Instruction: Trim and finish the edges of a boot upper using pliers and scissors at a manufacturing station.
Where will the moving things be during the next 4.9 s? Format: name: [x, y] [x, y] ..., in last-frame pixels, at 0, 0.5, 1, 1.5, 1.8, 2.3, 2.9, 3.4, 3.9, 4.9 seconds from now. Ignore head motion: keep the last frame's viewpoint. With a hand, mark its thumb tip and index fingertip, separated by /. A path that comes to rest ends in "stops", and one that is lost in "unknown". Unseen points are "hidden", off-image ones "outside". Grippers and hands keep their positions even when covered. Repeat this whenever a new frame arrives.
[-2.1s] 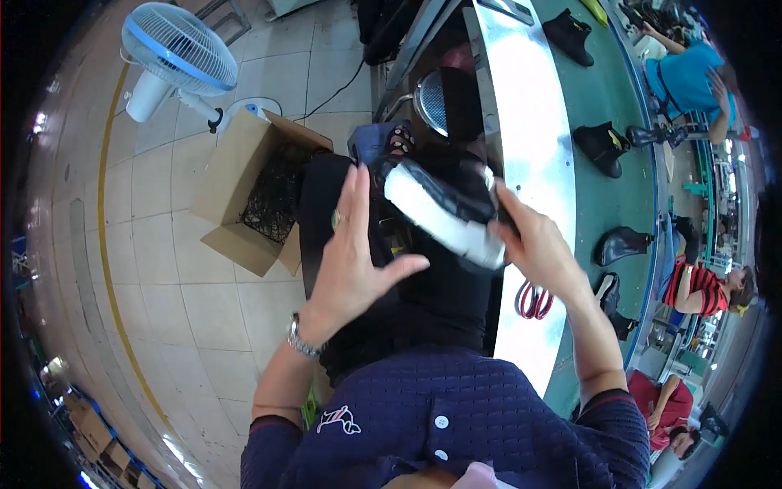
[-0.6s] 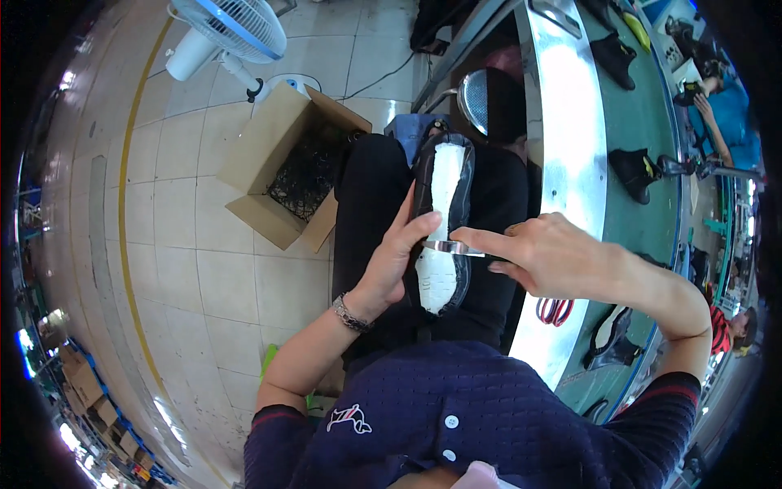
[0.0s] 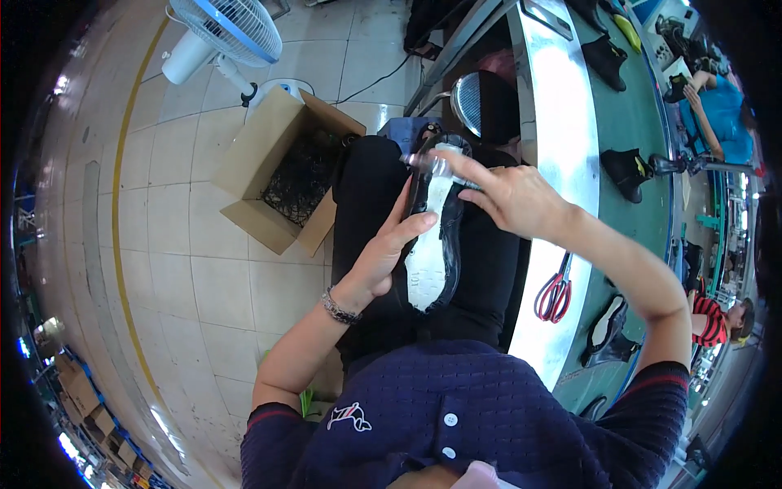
black ankle boot with white insole: [435, 226] [429, 227] [433, 225] [434, 222] [433, 222] [435, 224] [432, 227] [457, 252] [451, 261] [510, 230]
green-handled lasting pliers: [455, 177] [429, 219] [445, 245] [466, 264] [413, 292] [414, 318] [535, 245] [513, 297] [493, 298] [563, 253]
left hand: [429, 221]/[416, 185] [429, 241]/[409, 194] [420, 264]/[407, 203] [409, 245]/[406, 208] [435, 266]/[395, 209] [448, 310]/[399, 209] [453, 232]/[430, 194] [449, 307]/[440, 198] [472, 251]/[444, 216] [486, 172]/[506, 184]
right hand: [464, 202]/[435, 151] [462, 230]/[416, 181] [467, 260]/[430, 216] [496, 262]/[436, 260] [486, 274]/[410, 255] [466, 317]/[405, 311] [539, 258]/[516, 253] [502, 288]/[491, 312] [482, 300]/[496, 325] [525, 311]/[525, 277]

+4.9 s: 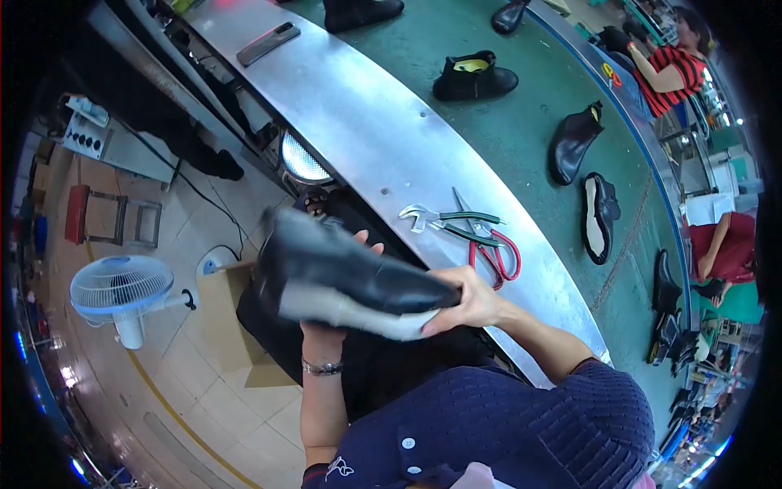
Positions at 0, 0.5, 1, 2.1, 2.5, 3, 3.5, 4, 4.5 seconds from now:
black ankle boot with white insole: [352, 279] [540, 124] [535, 128] stops
black ankle boot with tied white insole: [474, 79] [474, 79] [491, 81] [333, 302] [293, 349] [313, 325] [308, 320] [307, 321] [314, 319]
green-handled lasting pliers: [446, 222] [446, 222] [446, 222] [446, 222] [440, 215] [342, 280] [277, 298] [277, 289] [206, 254]
left hand: [286, 267]/[323, 242] [286, 300]/[319, 279] [300, 309]/[330, 293] [367, 351]/[305, 301] [280, 374]/[284, 356] [280, 320]/[270, 302] [252, 299]/[245, 289] [252, 305]/[247, 290] [270, 314]/[255, 290]
right hand: [425, 330]/[411, 293] [528, 144]/[533, 149] [452, 75]/[461, 74] [392, 232]/[387, 205] [449, 221]/[446, 197] [357, 295]/[342, 247] [292, 305]/[279, 265] [310, 293]/[277, 262] [271, 280]/[215, 246]

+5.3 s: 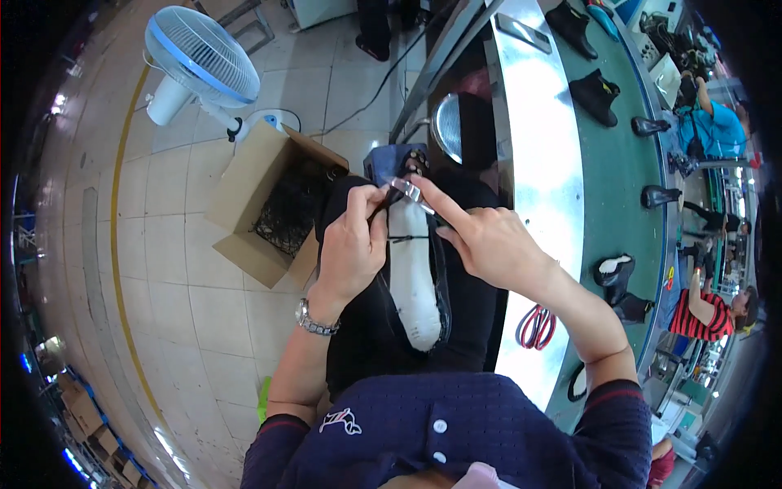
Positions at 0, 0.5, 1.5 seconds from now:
green-handled lasting pliers: [418, 198] [496, 211] [536, 241]
red-handled scissors: [538, 322] [538, 322] [528, 305]
left hand: [382, 212]/[379, 192] [379, 210]/[373, 186] [391, 297]/[379, 272]
right hand: [448, 232]/[423, 170] [487, 242]/[500, 192] [531, 347]/[509, 314]

